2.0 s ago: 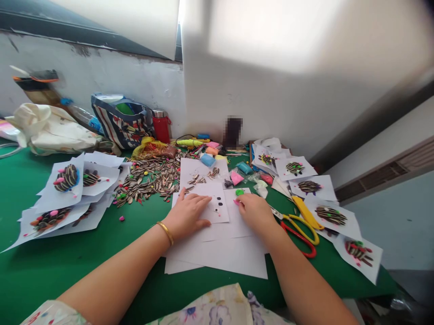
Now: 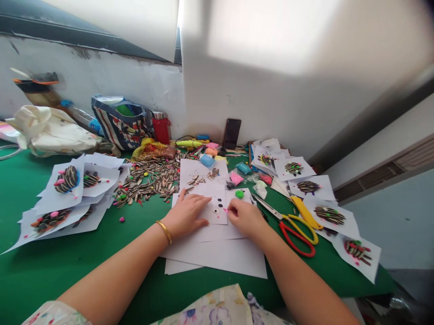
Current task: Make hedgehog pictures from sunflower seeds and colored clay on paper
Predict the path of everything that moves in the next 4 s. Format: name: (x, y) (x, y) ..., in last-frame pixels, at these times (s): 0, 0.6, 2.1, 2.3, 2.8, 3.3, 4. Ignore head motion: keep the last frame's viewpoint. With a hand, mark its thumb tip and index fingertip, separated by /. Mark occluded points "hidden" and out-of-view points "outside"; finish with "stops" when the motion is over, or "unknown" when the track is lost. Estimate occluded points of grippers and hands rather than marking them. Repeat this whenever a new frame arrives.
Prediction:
small white paper with hedgehog face: (214, 209) (213, 205) (207, 221) stops
thin pink clay tool: (227, 211) (230, 213) (255, 217) stops
green clay lump: (239, 194) (239, 194) (219, 209) (218, 212) (218, 212) (219, 212) (221, 218)
left hand: (207, 222)/(214, 201) (205, 214)/(213, 198) (215, 211)/(214, 210) (213, 210)/(209, 214) (213, 210)/(210, 215) (214, 208)/(210, 214) (217, 216)/(209, 217)
right hand: (232, 211)/(231, 213) (229, 216)/(230, 213) (219, 213)/(215, 207) (217, 215)/(213, 209) (218, 215)/(213, 210) (219, 214)/(212, 208) (209, 227)/(211, 221)

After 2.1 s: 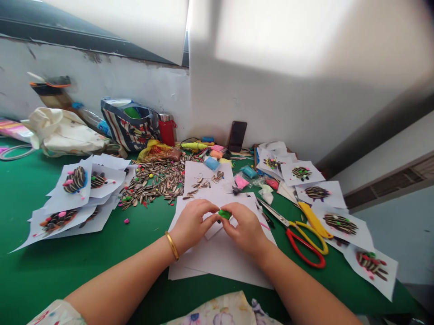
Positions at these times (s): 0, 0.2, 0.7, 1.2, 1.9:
green clay lump: (224, 215) (223, 217) (224, 218) (225, 218) (226, 225)
left hand: (220, 216)/(219, 214) (218, 214)/(214, 219) stops
right hand: (224, 218)/(221, 211) (222, 220)/(218, 213) (223, 221)/(219, 214) (224, 219)/(217, 212) (215, 232)/(216, 226)

